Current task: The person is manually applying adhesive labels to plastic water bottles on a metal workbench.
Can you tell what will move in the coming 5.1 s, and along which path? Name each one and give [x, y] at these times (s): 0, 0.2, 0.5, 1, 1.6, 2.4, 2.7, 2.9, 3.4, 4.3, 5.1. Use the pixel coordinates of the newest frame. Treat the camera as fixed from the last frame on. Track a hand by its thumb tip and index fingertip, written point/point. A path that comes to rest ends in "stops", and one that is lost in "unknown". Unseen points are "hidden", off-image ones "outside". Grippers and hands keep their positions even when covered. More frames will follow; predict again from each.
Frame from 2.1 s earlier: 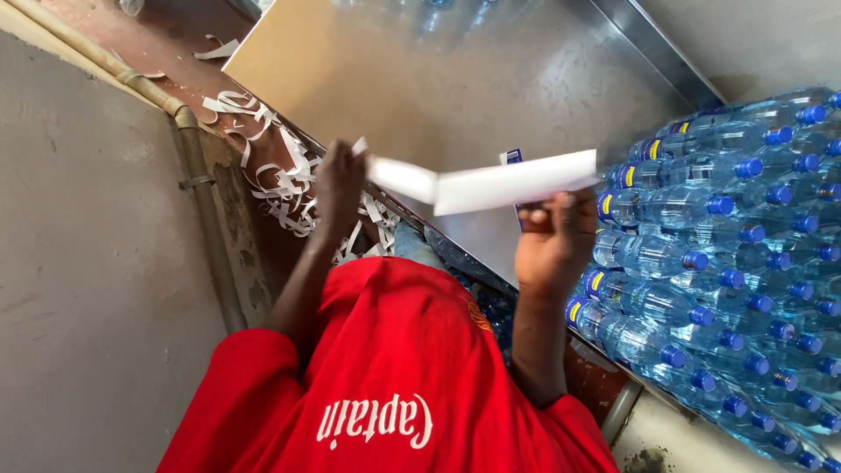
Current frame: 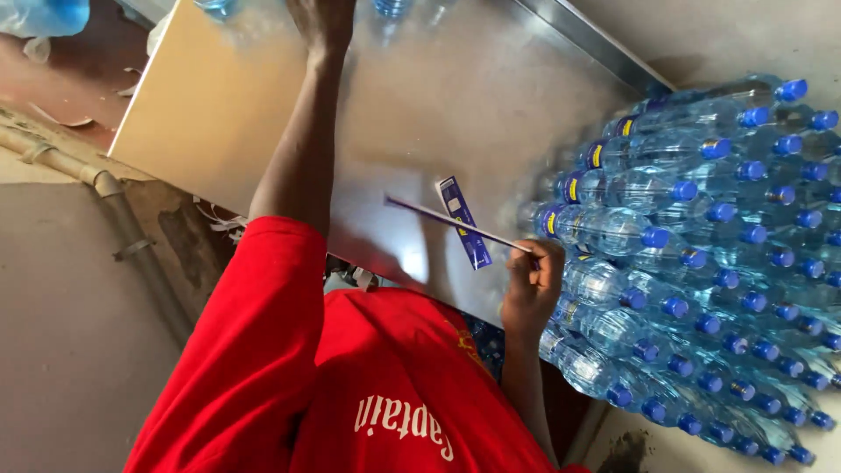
clear water bottle with blue cap: hidden [351, 44] [365, 156] [378, 147] [387, 150] [366, 163] [359, 170] [365, 165] [400, 170] [557, 166] hidden
blue and yellow bottle label: [460, 225] [426, 223] [382, 190] [357, 204] [360, 201] [339, 213] [336, 217] [343, 214] [378, 219] hidden hidden
blue and yellow bottle label: [464, 223] [464, 223] [464, 223] [464, 223] [464, 223] [464, 223] [464, 223] [464, 223] [464, 223] [464, 223] [444, 215]
right hand: [521, 246]/[522, 240] [500, 235]/[498, 234] [449, 199]/[450, 203] [407, 212]/[404, 224] [403, 217]/[396, 226] [367, 219]/[360, 220] [365, 189]/[364, 198] [373, 174]/[367, 192] [403, 151]/[367, 157] [486, 204]/[543, 182] [454, 219]/[455, 216]

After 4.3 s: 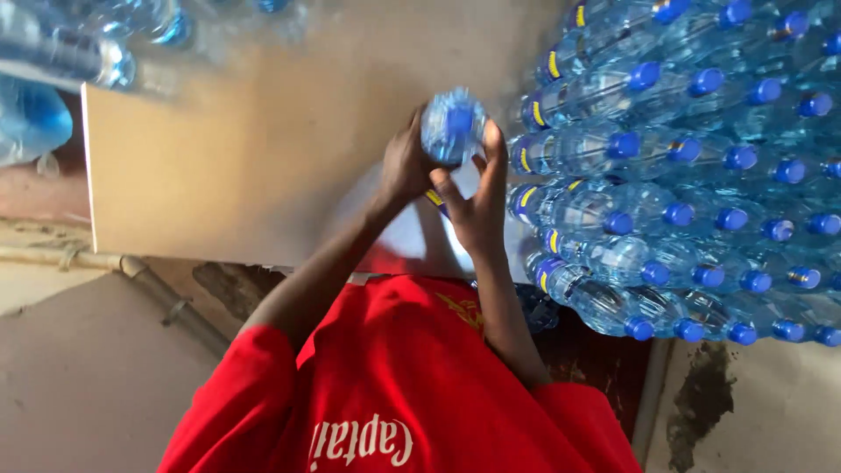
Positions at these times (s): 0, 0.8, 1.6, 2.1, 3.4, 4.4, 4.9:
clear water bottle with blue cap: [449, 129] hidden outside stops
blue and yellow bottle label: [436, 200] [418, 195] [399, 209] [294, 248] [254, 284] outside [137, 179]
white backing paper strip: hidden hidden hidden [311, 235] [277, 267] [283, 254] hidden
right hand: [433, 178]/[485, 132] [432, 193]/[433, 190] [409, 196]/[408, 187] [342, 220]/[347, 212] [310, 255]/[309, 248] [294, 245]/[283, 232] [258, 222]/[273, 209]

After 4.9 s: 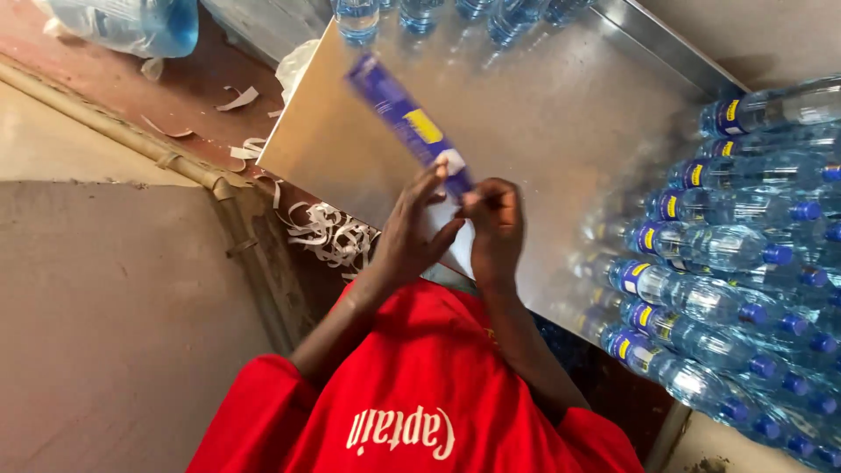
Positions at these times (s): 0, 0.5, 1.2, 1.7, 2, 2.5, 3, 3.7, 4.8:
clear water bottle with blue cap: [356, 18] [421, 97] [497, 188] [496, 191] [496, 192] [479, 199] [459, 198] [459, 207] [628, 183]
blue and yellow bottle label: [414, 125] [491, 226] [463, 211] [457, 240] [459, 240] [446, 241] [433, 237] [430, 244] hidden
right hand: [470, 199]/[484, 194] [572, 228]/[568, 227] [510, 222]/[507, 232] [508, 243]/[499, 255] [508, 241]/[497, 252] [480, 238]/[474, 237] [465, 225]/[455, 228] [465, 189]/[447, 187] [624, 197]/[693, 195]

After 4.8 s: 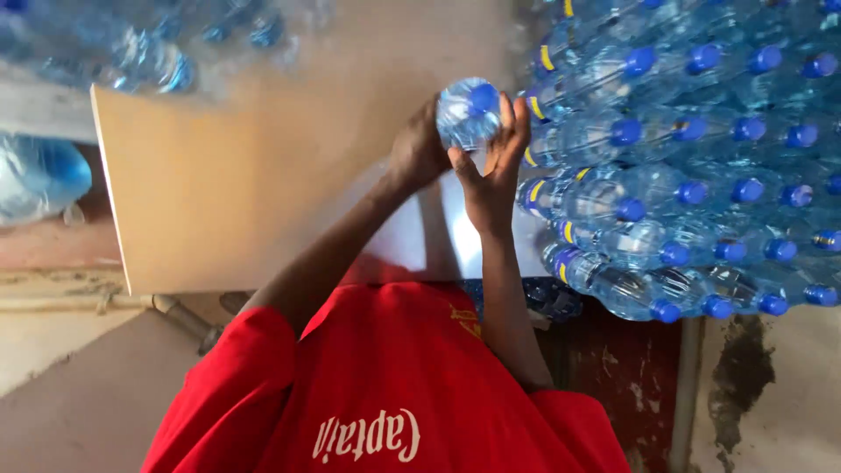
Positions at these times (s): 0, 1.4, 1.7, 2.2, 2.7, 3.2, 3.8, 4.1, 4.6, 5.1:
left hand: [465, 150]/[447, 91] [305, 99]/[302, 91] [420, 149]/[432, 112] [276, 248]/[340, 182] [309, 278]/[339, 213] [312, 276]/[341, 210] [305, 263]/[342, 209] [305, 263]/[348, 213] [299, 270]/[342, 218] [310, 268]/[353, 223]
right hand: [452, 145]/[522, 101] outside [691, 239]/[721, 233] [330, 292]/[367, 210] [323, 244]/[335, 182] [331, 237]/[337, 180] [320, 238]/[323, 167] [335, 231]/[335, 163] [321, 244]/[327, 169] [327, 248]/[337, 170]

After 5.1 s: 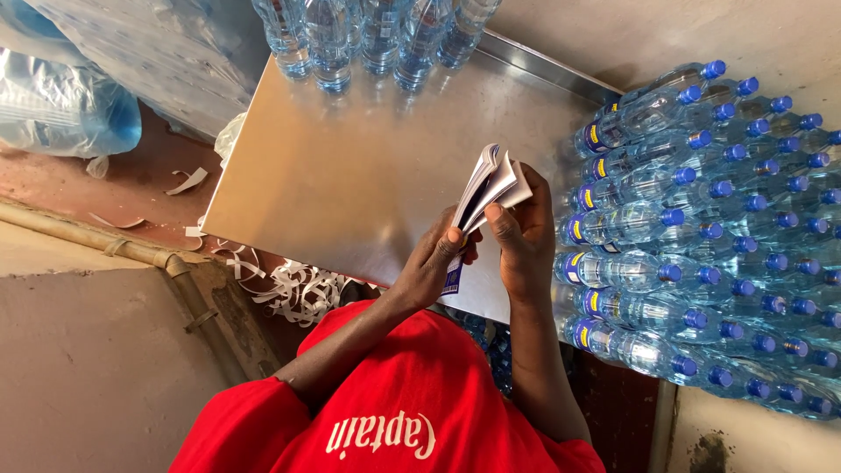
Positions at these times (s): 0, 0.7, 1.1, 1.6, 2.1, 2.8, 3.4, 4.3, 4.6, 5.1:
banded stack of labels: [477, 206] [479, 213] [482, 217] [476, 220] [472, 234] [479, 229] [476, 222] [472, 223] [458, 224] [493, 217]
small bunch of loose labels: hidden hidden hidden hidden hidden hidden hidden [504, 212] [508, 223] [567, 219]
left hand: [454, 229]/[481, 215] [459, 232]/[485, 216] [462, 235]/[485, 220] [453, 232]/[482, 220] [448, 230]/[483, 247] [458, 240]/[488, 233] [455, 238]/[483, 220] [452, 238]/[481, 223] [439, 226]/[474, 233] [472, 236]/[492, 248]
right hand: [498, 207]/[514, 163] [502, 213]/[519, 169] [509, 214]/[522, 174] [511, 221]/[538, 170] [509, 235]/[530, 205] [536, 211]/[540, 194] [524, 202]/[534, 188] [531, 205]/[512, 202] [529, 213]/[544, 217] [627, 200]/[630, 204]

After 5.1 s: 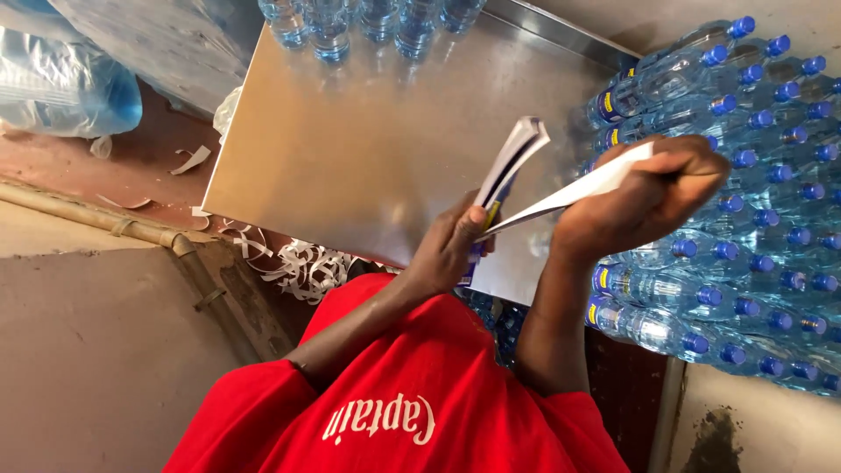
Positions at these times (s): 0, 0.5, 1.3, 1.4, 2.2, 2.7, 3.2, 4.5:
banded stack of labels: [499, 191] [357, 214] [443, 224] [444, 230] [442, 230] [448, 232] [446, 231] [705, 269]
small bunch of loose labels: [578, 188] [512, 195] [508, 203] [508, 203] [508, 203] [508, 203] [508, 203] hidden
left hand: [477, 211]/[498, 224] [340, 205]/[369, 204] [428, 222]/[447, 218] [431, 220]/[456, 226] [424, 213]/[457, 237] [430, 218]/[460, 240] [429, 215]/[461, 240] [533, 230]/[540, 180]
right hand: [644, 169]/[648, 174] [568, 148]/[564, 155] [470, 188]/[489, 164] [463, 190]/[488, 165] [476, 192]/[484, 177] [474, 195]/[488, 180] [485, 190]/[484, 187] [707, 277]/[718, 257]

